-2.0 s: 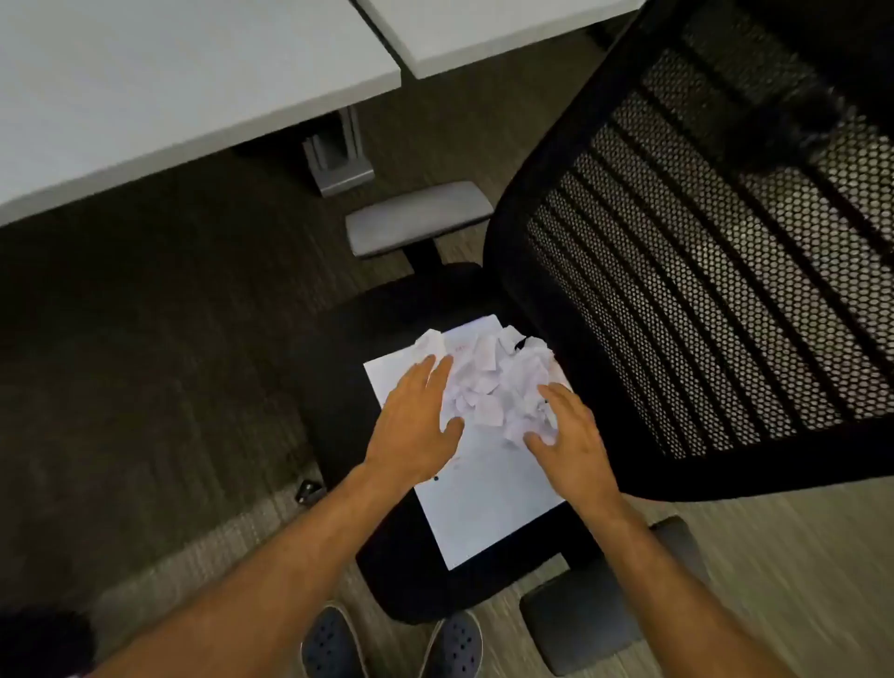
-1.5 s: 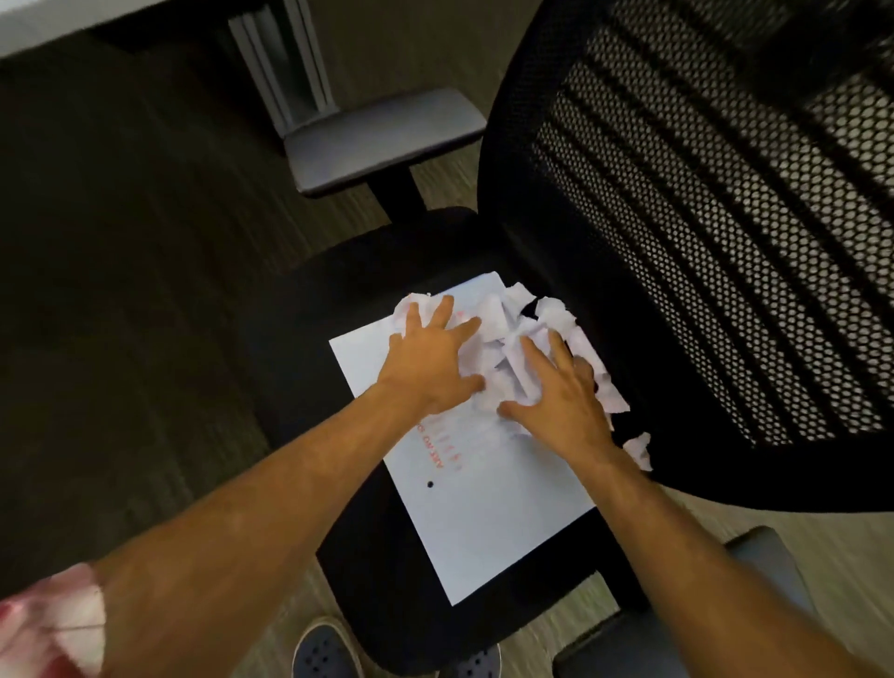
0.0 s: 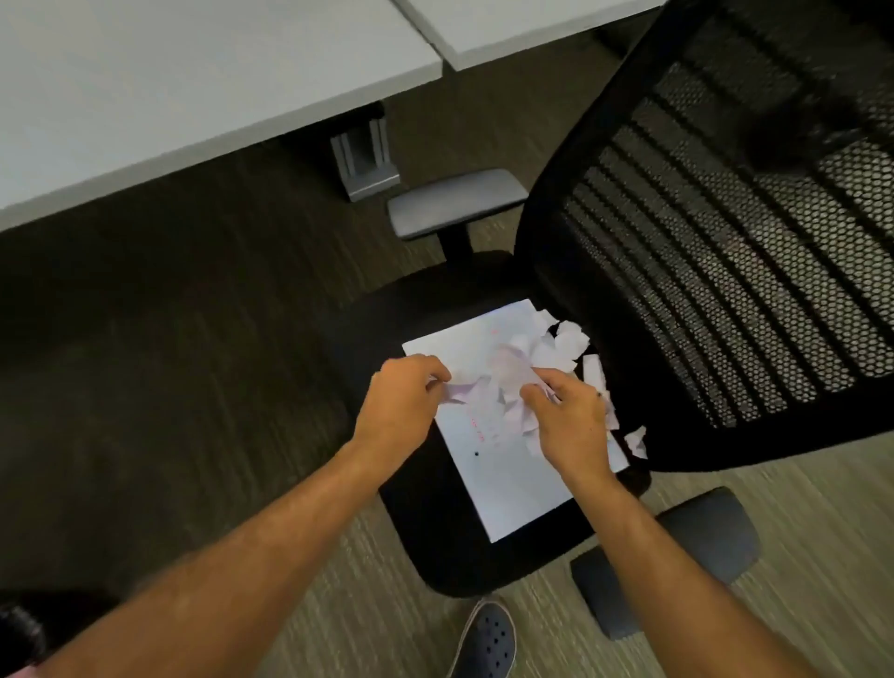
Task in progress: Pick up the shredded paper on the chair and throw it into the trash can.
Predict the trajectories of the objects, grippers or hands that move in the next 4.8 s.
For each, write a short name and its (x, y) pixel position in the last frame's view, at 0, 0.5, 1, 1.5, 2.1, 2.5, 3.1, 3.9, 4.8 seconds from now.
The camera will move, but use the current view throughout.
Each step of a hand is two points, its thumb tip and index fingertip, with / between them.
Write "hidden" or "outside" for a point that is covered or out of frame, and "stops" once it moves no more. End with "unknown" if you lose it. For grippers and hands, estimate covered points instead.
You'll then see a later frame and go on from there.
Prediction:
small bunch of torn white paper: (455, 390) (41, 539) outside outside outside hidden hidden hidden hidden
large bunch of torn white paper: (517, 387) (99, 533) outside outside outside hidden hidden hidden hidden
bunch of torn white paper: (539, 345) (539, 345) (539, 345) (539, 345) (539, 345) (539, 345) (544, 357) (523, 382) (447, 370)
bunch of torn white paper: (548, 433) (548, 433) (548, 433) (548, 433) (548, 433) (548, 433) (548, 415) (523, 409) (498, 426)
left hand: (437, 380)/(445, 372) (73, 528)/(84, 519) outside outside (16, 533)/(19, 508) (311, 376)/(316, 347) (529, 376)/(532, 330) (524, 372)/(525, 364) (433, 357)/(433, 353)
right hand: (530, 387)/(520, 376) (190, 498)/(177, 496) outside outside (92, 521)/(96, 504) (405, 360)/(401, 346) (544, 427)/(577, 401) (527, 414)/(534, 399) (487, 412)/(490, 411)

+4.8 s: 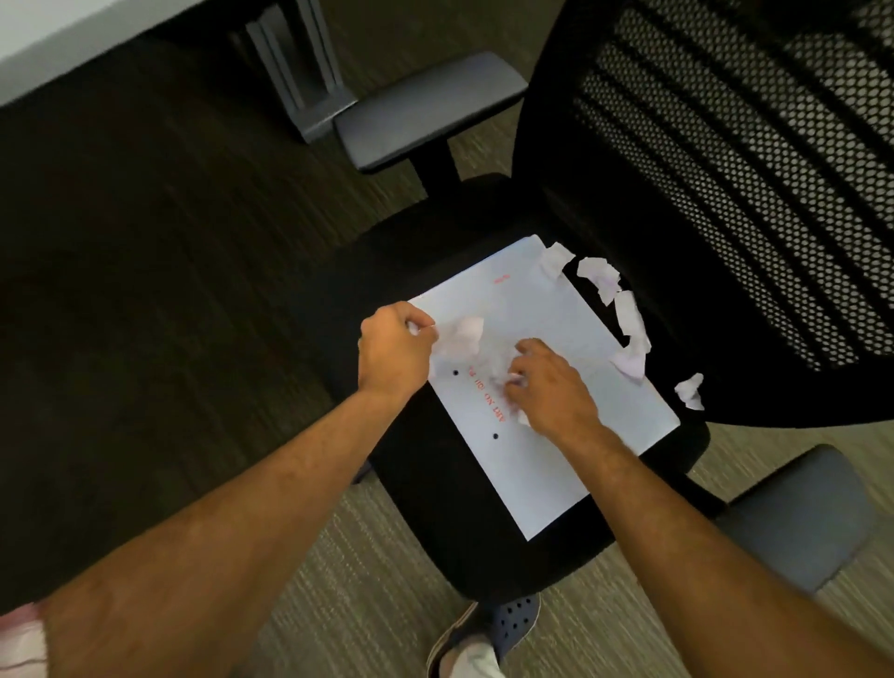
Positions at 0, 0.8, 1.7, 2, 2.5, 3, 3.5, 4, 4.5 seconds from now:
bunch of torn white paper: (450, 338) (36, 485) outside outside hidden hidden hidden hidden hidden
bunch of torn white paper: (518, 391) (205, 429) outside outside outside hidden hidden hidden hidden
few white paper scraps: (631, 358) (631, 358) (631, 358) (631, 358) (631, 358) (631, 358) (622, 360) (610, 357) (596, 366)
flat white paper scrap: (629, 315) (629, 315) (629, 315) (629, 315) (629, 315) (629, 315) (629, 315) (629, 315) (601, 320)
left hand: (429, 324)/(429, 319) (27, 473)/(31, 471) outside outside outside (208, 440)/(181, 391) (531, 310)/(524, 268) (562, 285)/(570, 254) (552, 297)/(561, 279)
right hand: (507, 382)/(510, 380) (100, 457)/(115, 458) outside outside outside (301, 396)/(295, 382) (616, 364)/(635, 323) (621, 363)/(625, 323) (599, 380)/(585, 346)

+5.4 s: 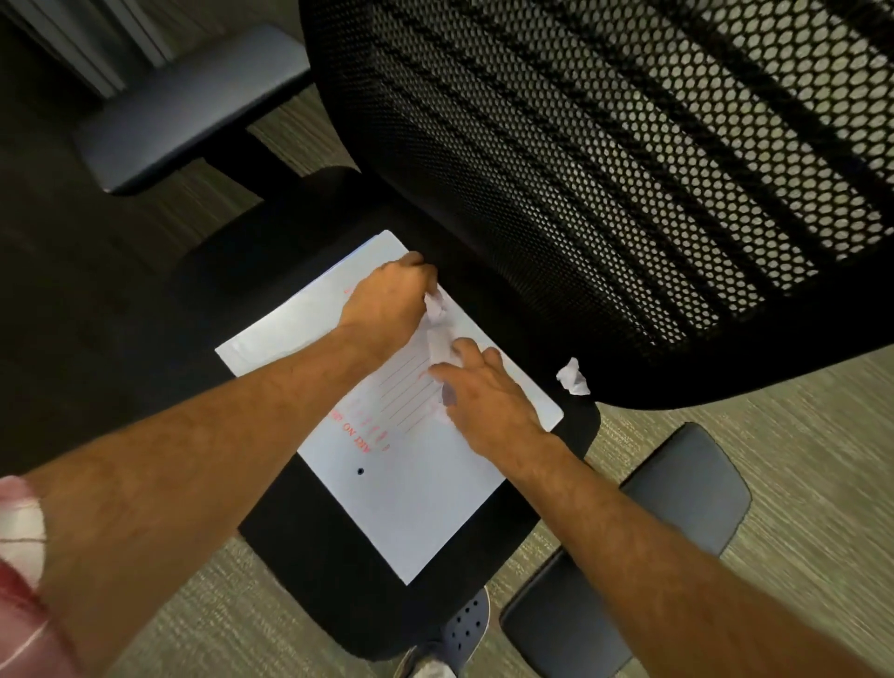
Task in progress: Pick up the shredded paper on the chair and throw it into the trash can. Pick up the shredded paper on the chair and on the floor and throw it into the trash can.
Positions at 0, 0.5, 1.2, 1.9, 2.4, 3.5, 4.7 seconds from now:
small wad of white paper scraps: (436, 308) (302, 369) outside outside outside hidden hidden
few white paper scraps: (448, 387) (352, 449) outside outside outside hidden hidden
flat white paper scrap: (443, 347) (410, 379) (410, 379) (410, 379) (410, 379) (410, 379) (353, 358)
crumpled white paper scrap: (573, 376) (573, 376) (573, 376) (573, 376) (573, 376) (573, 376) (463, 347)
left hand: (424, 304)/(431, 285) (277, 363)/(292, 350) outside outside outside (350, 388)/(356, 351) (362, 345)/(369, 325)
right hand: (451, 402)/(433, 367) (354, 444)/(359, 431) outside outside outside (462, 393)/(475, 363) (441, 349)/(437, 335)

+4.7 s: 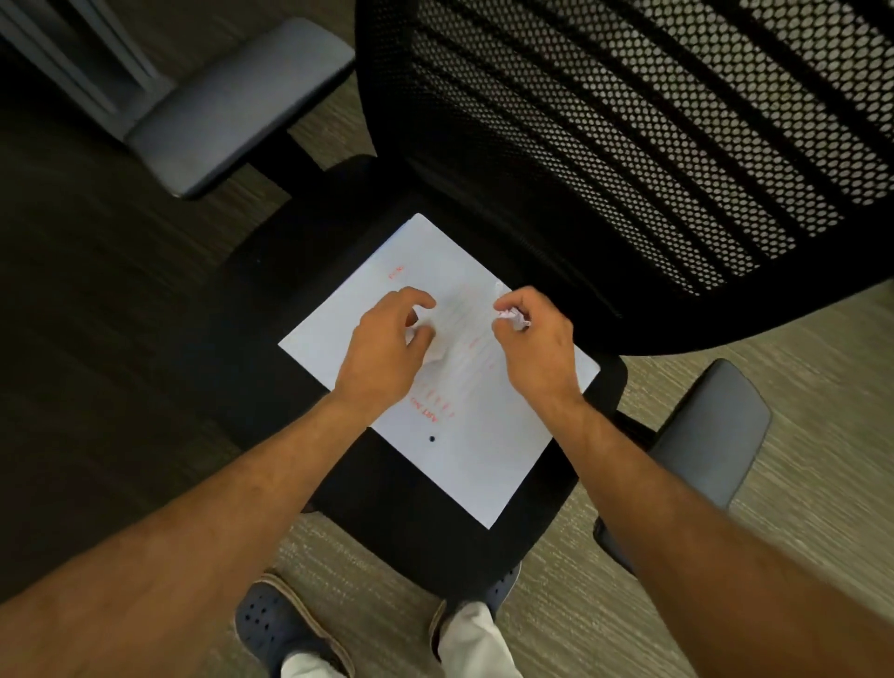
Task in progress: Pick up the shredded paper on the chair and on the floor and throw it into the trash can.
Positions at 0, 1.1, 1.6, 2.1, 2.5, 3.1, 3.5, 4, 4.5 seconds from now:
flat white paper scrap: (423, 335) (61, 507) (177, 496) (196, 499) (145, 525) outside outside outside outside
crumpled white paper scrap: (513, 316) (139, 481) (292, 426) (294, 422) (252, 451) outside outside outside hidden
rectangular white paper scrap: (315, 412) (315, 412) (315, 412) (312, 412) (271, 432) outside outside outside hidden
left hand: (429, 323)/(433, 304) (76, 491)/(74, 470) (189, 487)/(183, 476) (209, 488)/(204, 478) (160, 509)/(157, 495) outside outside outside outside
right hand: (499, 320)/(496, 307) (156, 487)/(159, 467) (292, 433)/(303, 412) (303, 431)/(305, 412) (265, 452)/(265, 450) outside outside outside outside

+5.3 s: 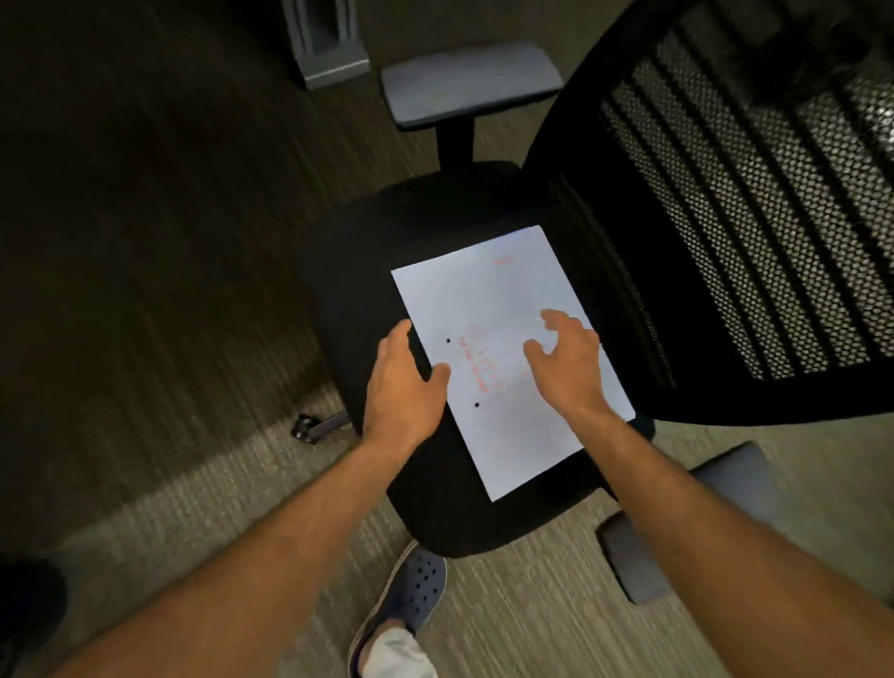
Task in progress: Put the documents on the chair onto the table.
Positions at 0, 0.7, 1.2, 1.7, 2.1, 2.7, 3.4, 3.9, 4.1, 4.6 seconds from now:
white document folder with red print: (511, 356) (496, 357) (398, 293) hidden hidden hidden outside outside outside outside
left hand: (444, 360)/(408, 317) (447, 348)/(410, 294) (176, 204)/(97, 75) unknown
right hand: (533, 342)/(545, 312) (566, 344)/(575, 324) (517, 270)/(513, 222) unknown

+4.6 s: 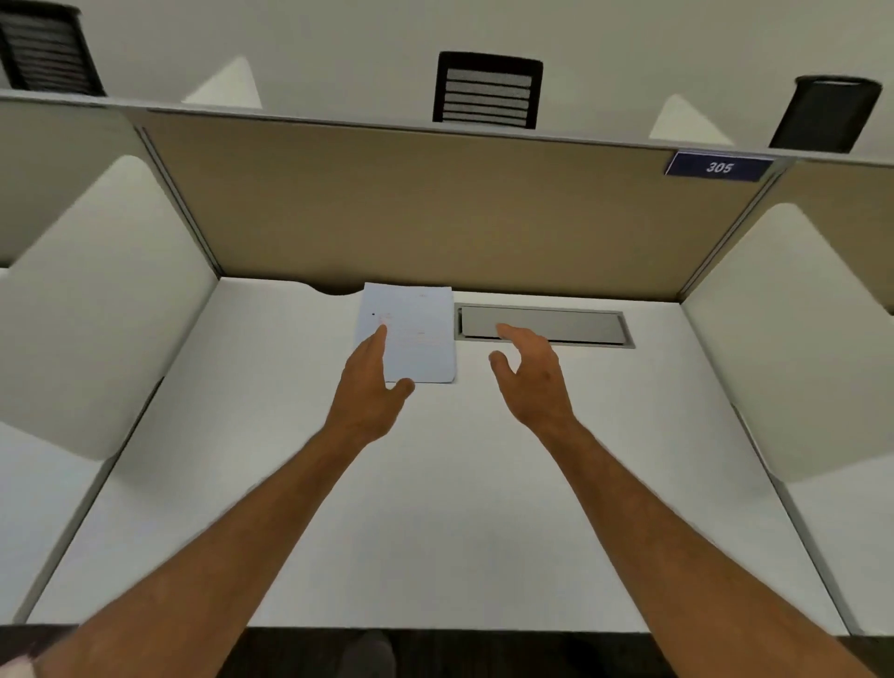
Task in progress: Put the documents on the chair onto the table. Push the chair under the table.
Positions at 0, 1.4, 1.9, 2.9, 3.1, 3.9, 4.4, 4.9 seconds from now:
left hand: (410, 382)/(390, 327) outside outside outside outside unknown

